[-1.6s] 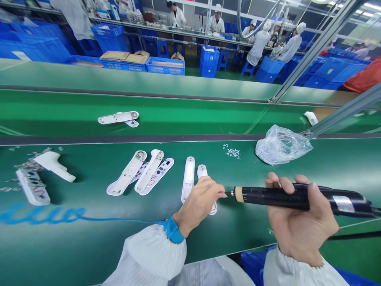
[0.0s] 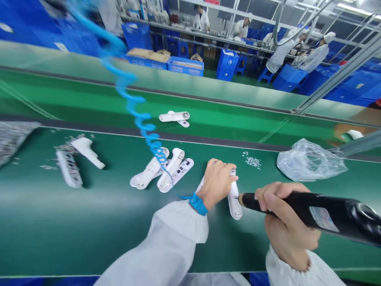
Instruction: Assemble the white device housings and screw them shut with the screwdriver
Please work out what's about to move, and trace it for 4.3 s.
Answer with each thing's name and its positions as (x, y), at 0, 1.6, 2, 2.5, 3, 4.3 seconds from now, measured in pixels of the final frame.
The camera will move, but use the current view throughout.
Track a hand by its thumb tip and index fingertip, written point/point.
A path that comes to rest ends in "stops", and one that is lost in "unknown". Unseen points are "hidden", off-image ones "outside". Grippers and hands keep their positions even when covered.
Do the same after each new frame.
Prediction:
black electric screwdriver: (310, 211) (343, 194) (354, 226) (346, 231) (355, 254) (352, 249)
open white housing with wired cover: (175, 117) hidden (139, 165) stops
right hand: (268, 191)/(280, 197) (335, 179)/(343, 185) (352, 211)/(360, 215) (343, 217)/(351, 220) (354, 241)/(376, 250) (351, 238)/(361, 241)

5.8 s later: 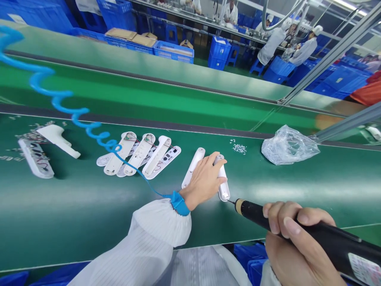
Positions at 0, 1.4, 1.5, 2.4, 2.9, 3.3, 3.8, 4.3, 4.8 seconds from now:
black electric screwdriver: (313, 235) (306, 159) (302, 156) (345, 176) (342, 206) (352, 214) (341, 212) (342, 209) (310, 203)
closed white device housing: (222, 179) (201, 113) (199, 110) (248, 111) stops
closed white device housing: (193, 168) (193, 168) (193, 168) (193, 168) (193, 168) (193, 168) (193, 168) (201, 172) (210, 176)
left hand: (223, 178)/(227, 163) (203, 105)/(202, 103) (204, 105)/(199, 98) (221, 138)/(220, 140) (227, 191)/(232, 194) (246, 192)/(250, 188) (244, 193)/(240, 199) (219, 166)/(219, 154) (213, 158)/(216, 152)
right hand: (287, 217)/(304, 224) (301, 150)/(306, 153) (298, 148)/(303, 151) (334, 166)/(342, 169) (338, 194)/(344, 198) (350, 204)/(355, 204) (336, 201)/(342, 203) (334, 197)/(343, 199) (286, 191)/(299, 190)

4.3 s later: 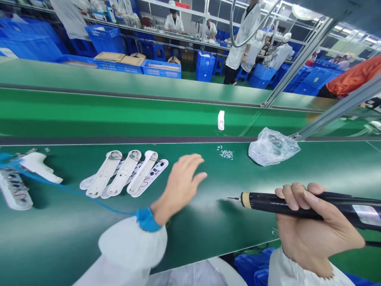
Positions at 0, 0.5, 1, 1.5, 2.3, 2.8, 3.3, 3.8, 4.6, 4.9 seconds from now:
black electric screwdriver: (316, 207) (278, 206) (249, 190) (246, 192) (276, 193) (265, 190) (247, 187) stops
closed white device housing: (190, 184) (198, 187) (200, 187) (200, 187) (197, 182) (197, 185) (201, 186) (201, 186) (197, 184) (197, 184)
left hand: (205, 175)/(205, 163) (201, 167)/(203, 161) (202, 168)/(204, 162) (202, 168)/(204, 162) (208, 193)/(210, 198) (198, 174)/(197, 157) (201, 170)/(202, 160) (202, 170)/(204, 161) (199, 188)/(201, 188) (202, 187)/(201, 191)
right hand: (307, 195)/(315, 197) (260, 196)/(269, 194) (232, 181)/(240, 180) (228, 181)/(236, 181) (272, 182)/(280, 183) (252, 179)/(259, 178) (230, 180)/(237, 177) (227, 180)/(235, 177) (232, 181)/(237, 178) (233, 179)/(238, 178)

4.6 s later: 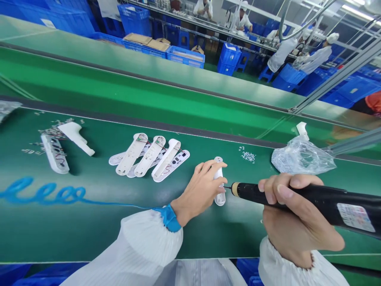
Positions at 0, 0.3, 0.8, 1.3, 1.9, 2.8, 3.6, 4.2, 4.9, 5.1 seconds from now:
black electric screwdriver: (310, 202) (308, 202) (309, 202) (303, 198) (288, 186) (330, 193) (287, 199) (278, 199) (346, 192) (337, 187)
closed white device housing: (219, 181) (219, 181) (221, 182) (222, 183) (222, 198) (222, 192) (217, 194) (217, 193) (216, 194) (223, 193)
left hand: (223, 186)/(225, 186) (226, 185)/(223, 189) (221, 183)/(225, 185) (216, 174)/(222, 169) (219, 172)/(227, 165) (218, 183)/(223, 184) (222, 167)/(230, 171) (222, 168)/(229, 171) (227, 166)/(232, 169) (232, 166)/(237, 167)
right hand: (286, 189)/(297, 188) (287, 187)/(299, 188) (285, 186)/(296, 187) (276, 183)/(287, 183) (253, 173)/(265, 177) (300, 177)/(310, 179) (265, 188)/(275, 189) (259, 188)/(269, 190) (331, 179)/(343, 181) (329, 175)/(339, 178)

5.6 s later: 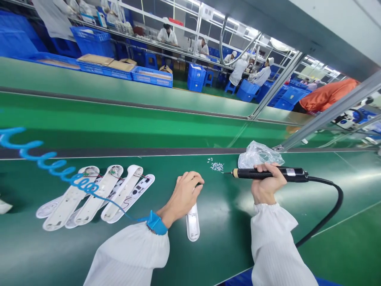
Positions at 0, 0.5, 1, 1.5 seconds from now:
black electric screwdriver: (270, 174) (284, 189) (289, 204) (296, 226)
closed white device housing: (192, 215) (194, 219) (195, 223) (194, 214)
left hand: (200, 184)/(205, 185) (214, 193)/(216, 188) (217, 199)/(213, 202) (201, 193)/(204, 180)
right hand: (271, 161)/(272, 168) (280, 179)/(286, 181) (284, 194)/(290, 195) (292, 216)/(305, 218)

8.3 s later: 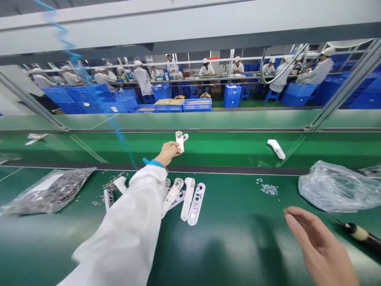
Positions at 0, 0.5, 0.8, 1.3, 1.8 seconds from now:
open white housing with wired cover: (180, 143) (245, 221) (256, 227) (256, 237) (257, 250)
left hand: (185, 143)/(183, 143) (223, 221)/(230, 228) (251, 256)/(250, 238) (262, 266)/(252, 242) (246, 255)/(250, 237)
right hand: (288, 219)/(289, 211) (278, 212)/(246, 205) (278, 216)/(263, 212) (272, 215)/(257, 215) (268, 225)/(251, 236)

